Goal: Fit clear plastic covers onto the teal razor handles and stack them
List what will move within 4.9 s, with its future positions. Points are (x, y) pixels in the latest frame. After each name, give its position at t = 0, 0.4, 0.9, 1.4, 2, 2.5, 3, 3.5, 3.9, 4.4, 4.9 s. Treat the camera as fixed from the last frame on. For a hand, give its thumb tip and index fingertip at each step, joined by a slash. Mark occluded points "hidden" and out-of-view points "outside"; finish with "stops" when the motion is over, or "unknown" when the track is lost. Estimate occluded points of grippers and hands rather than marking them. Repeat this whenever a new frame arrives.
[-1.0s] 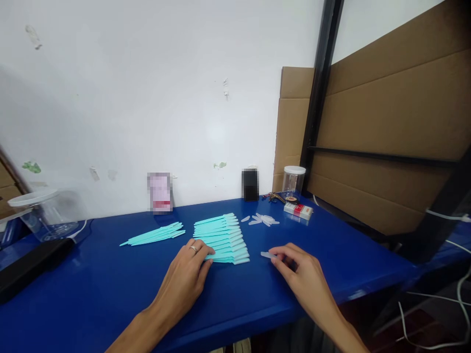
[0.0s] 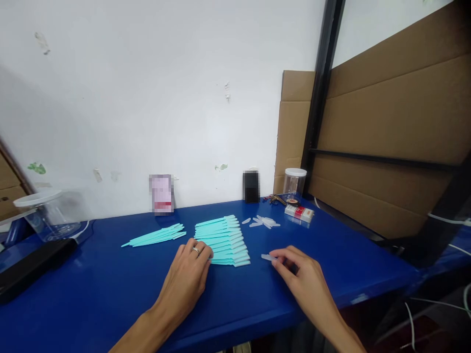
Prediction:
bunch of teal razor handles: (159, 234) (159, 234) (159, 234) (159, 234) (160, 238) (157, 236) (185, 233) (226, 265) (164, 237) (163, 237) (160, 241)
left hand: (210, 257)/(213, 263) (209, 258)/(213, 263) (202, 254)/(207, 253) (150, 244)/(155, 234) (145, 244)/(147, 246) (146, 241)/(146, 245) (180, 243)/(180, 254) (213, 267)/(206, 284) (154, 242)/(155, 247) (151, 237)/(154, 242) (221, 274)/(214, 293)

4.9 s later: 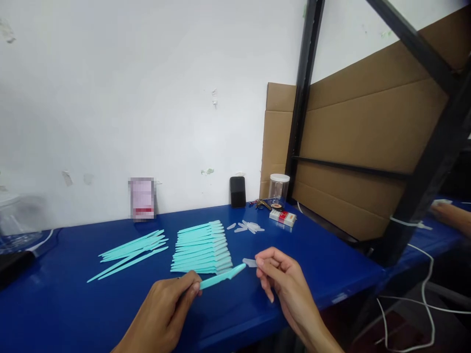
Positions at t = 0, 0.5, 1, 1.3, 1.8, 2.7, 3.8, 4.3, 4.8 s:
clear plastic cover: (249, 263) (246, 265) (245, 267) (243, 271) (238, 283) (212, 221) hidden hidden hidden
teal razor handle: (216, 279) (215, 281) (213, 277) (215, 283) (215, 290) (196, 224) hidden hidden hidden
teal razor handle: hidden hidden hidden hidden hidden hidden hidden (131, 263) (151, 258)
clear plastic cover: hidden hidden hidden hidden hidden hidden hidden (247, 226) (250, 250)
left hand: (199, 284)/(191, 306) (200, 286)/(193, 307) (196, 284)/(188, 305) (200, 286)/(189, 309) (203, 288)/(194, 311) (189, 224)/(192, 227) (150, 238)/(154, 234) (120, 270)/(126, 269) (139, 268)/(138, 278)
right hand: (257, 256)/(255, 263) (253, 259)/(252, 264) (252, 263)/(252, 269) (250, 268)/(249, 271) (243, 278)/(244, 278) (270, 225)/(270, 228) (261, 226)/(258, 226) (252, 225)/(250, 228) (250, 249)/(249, 248)

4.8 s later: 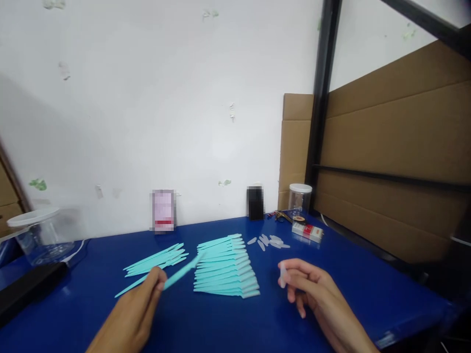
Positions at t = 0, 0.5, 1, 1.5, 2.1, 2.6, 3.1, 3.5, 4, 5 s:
teal razor handle: (177, 276) (247, 292) (248, 292) (251, 298) (253, 303) (249, 297) (247, 295) (251, 303) (250, 306) (249, 302)
clear plastic cover: (283, 274) (292, 278) (285, 287) (282, 285) (280, 290) (285, 282) (278, 276) (278, 290) (276, 295) (288, 286)
left hand: (167, 286)/(165, 296) (236, 296)/(235, 313) (235, 297)/(235, 311) (236, 303)/(239, 315) (237, 307)/(241, 318) (234, 302)/(237, 316) (234, 299)/(236, 313) (234, 307)/(238, 320) (236, 307)/(242, 320) (235, 301)/(236, 321)
right hand: (283, 272)/(281, 271) (295, 274)/(300, 281) (288, 275)/(287, 279) (288, 275)/(291, 280) (286, 281)/(283, 281) (291, 273)/(295, 282) (286, 281)/(285, 275) (283, 285)/(283, 284) (282, 289)/(279, 287) (289, 271)/(290, 286)

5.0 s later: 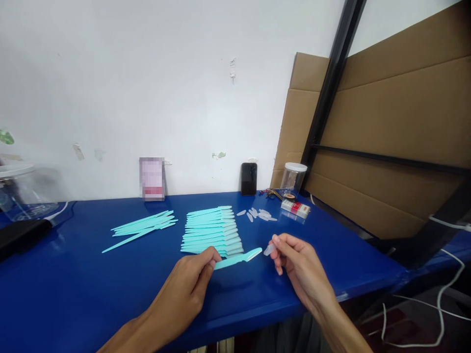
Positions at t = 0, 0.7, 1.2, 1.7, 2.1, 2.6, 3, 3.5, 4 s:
teal razor handle: (230, 261) (236, 267) (239, 268) (217, 235) (210, 210) (214, 209) (211, 202) (212, 206) (211, 208)
clear plastic cover: (269, 249) (263, 257) (261, 258) (241, 223) (227, 207) (229, 206) (226, 200) (227, 206) (225, 206)
left hand: (216, 259)/(217, 276) (221, 268)/(225, 281) (227, 269)/(227, 286) (209, 242)/(209, 241) (204, 209)/(205, 212) (208, 208)/(209, 211) (204, 203)/(206, 207) (206, 205)/(207, 210) (205, 206)/(205, 211)
right hand: (272, 236)/(271, 249) (266, 242)/(268, 260) (264, 243)/(268, 261) (278, 233)/(270, 246) (278, 229)/(271, 246) (277, 228)/(269, 247) stops

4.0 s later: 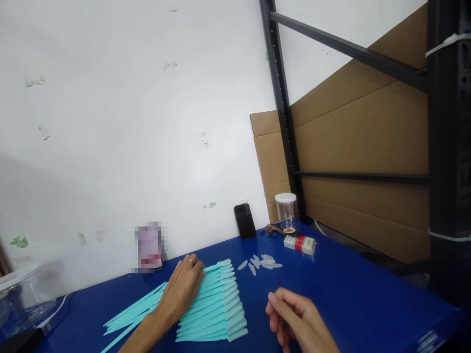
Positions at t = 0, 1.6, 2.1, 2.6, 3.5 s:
teal razor handle: hidden hidden (137, 321) (126, 341) (227, 341)
clear plastic cover: hidden hidden (243, 258) (269, 323) (270, 318)
right hand: (266, 291)/(267, 318) (246, 264)/(236, 262) (240, 262)/(245, 263) (262, 316)/(269, 329) (272, 305)/(279, 313)

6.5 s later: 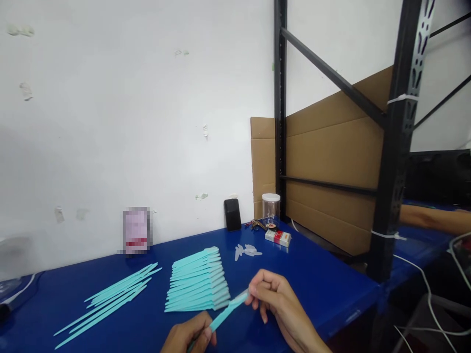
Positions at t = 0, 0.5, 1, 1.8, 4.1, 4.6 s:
teal razor handle: (221, 318) (216, 322) (209, 299) (199, 255) hidden hidden
clear plastic cover: (241, 297) (237, 306) (235, 295) (213, 249) hidden hidden
right hand: (248, 286)/(248, 291) (243, 296)/(249, 304) (242, 290)/(247, 300) (245, 282)/(250, 293) (250, 283)/(250, 287) (256, 280)/(258, 285)

